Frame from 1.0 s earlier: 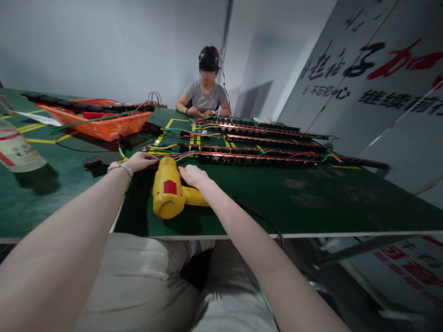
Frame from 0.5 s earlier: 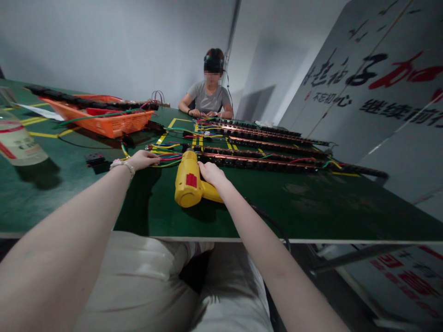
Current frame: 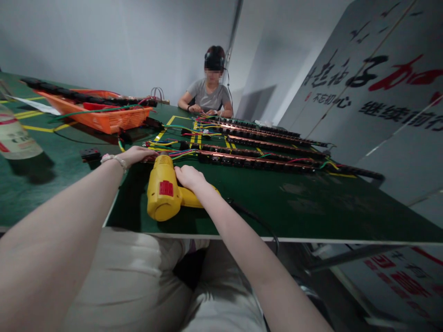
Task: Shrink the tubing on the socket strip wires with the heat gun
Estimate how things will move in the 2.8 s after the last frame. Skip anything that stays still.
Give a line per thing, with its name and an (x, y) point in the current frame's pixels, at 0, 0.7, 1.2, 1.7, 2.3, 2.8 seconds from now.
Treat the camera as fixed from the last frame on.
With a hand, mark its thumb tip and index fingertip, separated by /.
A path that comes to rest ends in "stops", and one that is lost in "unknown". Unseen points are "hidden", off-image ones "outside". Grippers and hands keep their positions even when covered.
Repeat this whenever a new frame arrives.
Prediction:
yellow heat gun: (167, 188) (196, 181) (196, 184) (197, 186) (185, 186) (158, 191)
multicolored socket strip wires: (159, 154) (166, 157) (166, 159) (167, 161) (161, 161) (166, 159)
right hand: (176, 166)/(178, 173) (203, 164)/(204, 171) (203, 165)/(204, 173) (201, 166)/(204, 175) (192, 164)/(193, 173) (166, 166)/(168, 175)

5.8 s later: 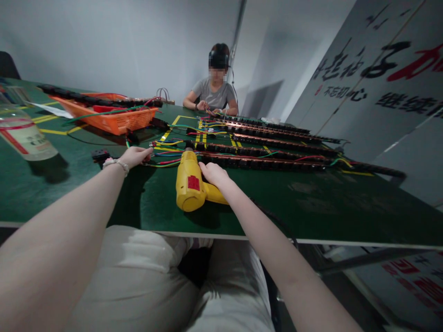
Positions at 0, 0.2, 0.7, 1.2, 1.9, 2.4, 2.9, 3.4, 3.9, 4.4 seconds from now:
yellow heat gun: (192, 183) (190, 183) (155, 187) (151, 185) (190, 181) (172, 185) (151, 186) (164, 185) (194, 181) (186, 185)
multicolored socket strip wires: (164, 160) (163, 160) (169, 158) (167, 158) (163, 159) (156, 160) (167, 158) (176, 158) (164, 161) (162, 161)
right hand: (199, 161)/(202, 170) (197, 161)/(200, 171) (166, 162)/(169, 171) (160, 160)/(167, 169) (199, 162)/(202, 170) (183, 163)/(184, 171) (165, 164)/(166, 171) (174, 164)/(177, 173) (200, 164)/(203, 172) (192, 164)/(196, 173)

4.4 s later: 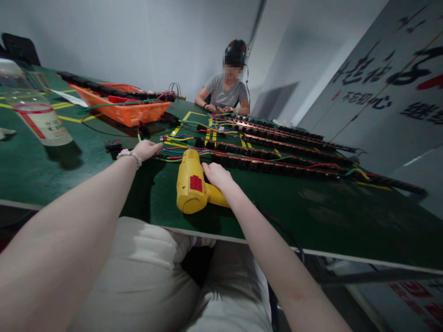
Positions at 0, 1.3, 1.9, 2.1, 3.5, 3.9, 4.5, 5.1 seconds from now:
yellow heat gun: (194, 183) (201, 178) (181, 182) (166, 183) (200, 180) (169, 184) (167, 182) (200, 180)
multicolored socket strip wires: (171, 157) (174, 155) (166, 154) (179, 154) hidden (180, 154) (180, 153) (175, 153)
right hand: (202, 162)/(204, 171) (210, 161)/(211, 171) (192, 161)/(193, 169) (179, 160)/(181, 169) (209, 162)/(210, 170) (180, 162)/(182, 169) (180, 161)/(183, 168) (211, 163)/(211, 171)

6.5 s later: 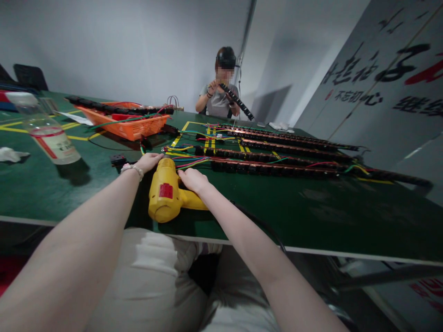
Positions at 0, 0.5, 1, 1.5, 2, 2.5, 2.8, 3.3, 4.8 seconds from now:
yellow heat gun: (167, 190) (189, 189) (195, 189) (169, 193) (198, 188) (202, 187) (198, 188) (163, 187) (186, 191)
right hand: (179, 170)/(181, 177) (198, 170)/(200, 178) (201, 168)/(204, 178) (174, 170)/(181, 179) (203, 169)/(207, 180) (209, 168)/(213, 178) (205, 168)/(208, 178) (173, 164)/(178, 173) (196, 171)/(196, 178)

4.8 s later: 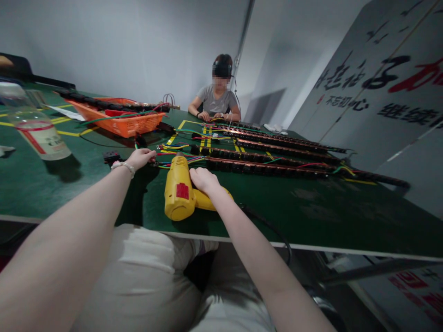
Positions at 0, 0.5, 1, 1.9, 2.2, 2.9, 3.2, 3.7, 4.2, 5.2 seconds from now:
yellow heat gun: (181, 189) (156, 186) (174, 183) (191, 183) (168, 186) (153, 184) (169, 182) (192, 181) (168, 185) (164, 184)
multicolored socket strip wires: (164, 162) (172, 160) (163, 160) (170, 161) (179, 160) (174, 159) (161, 158) (169, 160) (181, 160) (178, 160)
right hand: (191, 169)/(191, 176) (168, 164)/(169, 171) (186, 165)/(187, 171) (193, 158)/(199, 173) (169, 158)/(179, 174) (161, 158)/(168, 172) (181, 163)/(184, 170) (205, 166)/(205, 171) (182, 167)/(182, 173) (176, 166)/(178, 173)

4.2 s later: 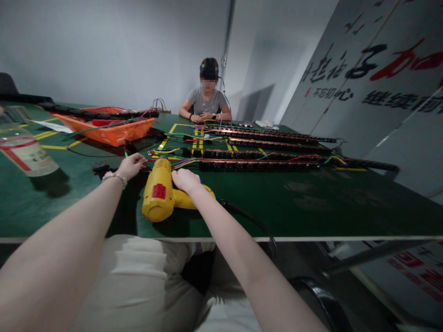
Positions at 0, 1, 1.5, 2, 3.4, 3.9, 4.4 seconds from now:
yellow heat gun: (161, 190) (157, 190) (182, 187) (173, 189) (168, 189) (186, 186) (153, 192)
multicolored socket strip wires: (173, 164) (170, 164) (162, 166) (159, 167) (155, 167) (161, 166) (167, 165)
right hand: (174, 171)/(175, 177) (168, 170)/(171, 177) (189, 168)/(193, 175) (182, 170)/(184, 177) (179, 170)/(180, 177) (195, 167)/(197, 174) (165, 169)/(167, 177)

